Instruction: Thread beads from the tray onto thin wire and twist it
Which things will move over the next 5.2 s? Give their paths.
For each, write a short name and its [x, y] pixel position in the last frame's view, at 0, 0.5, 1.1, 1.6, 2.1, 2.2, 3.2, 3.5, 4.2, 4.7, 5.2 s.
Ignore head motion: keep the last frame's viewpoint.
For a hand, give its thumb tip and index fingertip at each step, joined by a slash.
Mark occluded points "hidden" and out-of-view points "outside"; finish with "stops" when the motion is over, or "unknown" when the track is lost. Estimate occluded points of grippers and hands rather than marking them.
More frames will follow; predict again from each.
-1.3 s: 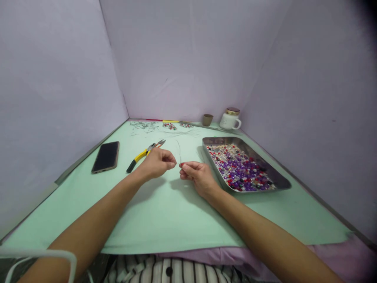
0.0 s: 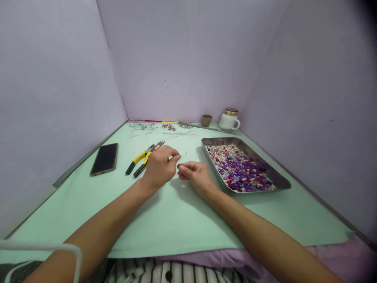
left hand: [175, 157]/[178, 159] [177, 165]/[178, 169] [176, 166]/[177, 170] [175, 166]/[176, 170] [178, 165]/[176, 168] [178, 165]/[176, 167] [175, 165]/[176, 169] [178, 164]/[180, 168] [176, 164]/[175, 169] stops
right hand: [179, 168]/[178, 169] [177, 169]/[177, 171] [178, 170]/[179, 172] [177, 170]/[175, 171] [179, 168]/[178, 168] [180, 167]/[179, 167] [179, 175]/[176, 180] [177, 177]/[177, 185] [177, 167]/[175, 170] [176, 167]/[177, 170] [178, 166]/[179, 169]

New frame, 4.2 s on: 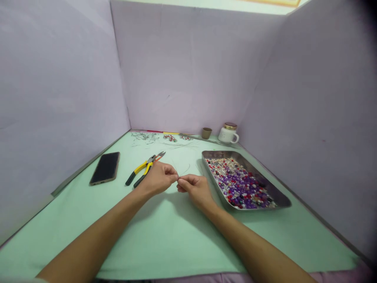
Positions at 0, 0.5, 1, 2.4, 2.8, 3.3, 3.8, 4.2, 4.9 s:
left hand: [177, 177]/[176, 181] [178, 177]/[177, 182] [177, 176]/[175, 182] [178, 171]/[176, 174] [179, 171]/[176, 173] [180, 170]/[179, 172] [182, 174]/[181, 177] [180, 174]/[175, 177] [178, 178]/[176, 180]
right hand: [178, 180]/[177, 183] [178, 180]/[178, 183] [179, 179]/[180, 182] [184, 176]/[181, 176] [186, 175]/[182, 174] [186, 171]/[186, 173] [185, 172]/[185, 176] [186, 173]/[182, 175] [180, 182]/[180, 185]

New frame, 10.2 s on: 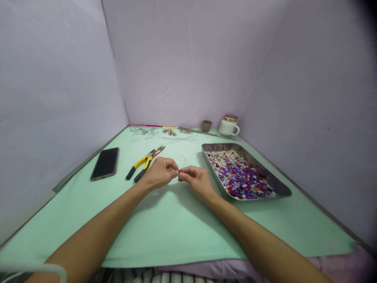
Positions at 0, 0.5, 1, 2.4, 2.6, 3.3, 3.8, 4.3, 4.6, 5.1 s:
thin wire with red and pearl beads: [179, 171] [182, 169] [176, 178] [178, 164] [181, 166] [184, 168] stops
left hand: [177, 172]/[177, 174] [177, 166]/[177, 168] [172, 163]/[174, 165] [179, 166]/[178, 171] [181, 169]/[181, 174] [185, 172]/[184, 172] stops
right hand: [180, 174]/[179, 174] [183, 172]/[180, 173] [179, 182]/[174, 182] [190, 162]/[191, 154] [187, 167]/[186, 160] [185, 171]/[184, 160] [184, 171]/[183, 162] [186, 172]/[184, 161] [186, 171]/[186, 161] [185, 171]/[192, 167]

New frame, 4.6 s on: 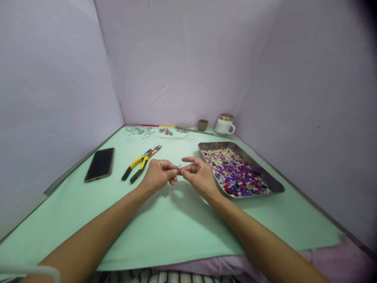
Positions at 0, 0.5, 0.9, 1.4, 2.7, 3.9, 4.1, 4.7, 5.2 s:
right hand: [182, 171]/[182, 161] [181, 170]/[189, 166] [182, 170]/[182, 164] [181, 170]/[180, 165] [179, 168]/[181, 162] [179, 167]/[182, 164] stops

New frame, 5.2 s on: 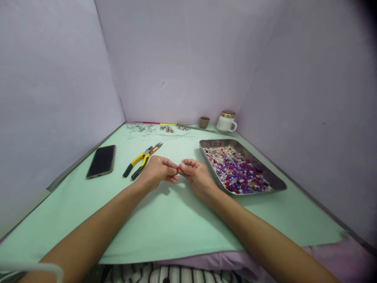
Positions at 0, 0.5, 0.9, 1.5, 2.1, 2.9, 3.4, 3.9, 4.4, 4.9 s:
left hand: [179, 172]/[177, 170] [179, 168]/[178, 168] [180, 168]/[178, 168] [171, 169]/[175, 172] [171, 172]/[175, 173] [177, 164]/[173, 166] [177, 163]/[172, 166] [178, 164]/[173, 168] [177, 164]/[174, 168] [176, 160]/[174, 166]
right hand: [181, 166]/[184, 163] [182, 166]/[183, 161] [181, 165]/[182, 160] [176, 175]/[177, 173] [175, 175]/[173, 175] [175, 170]/[174, 168] [175, 170]/[174, 168] [175, 169]/[174, 169] stops

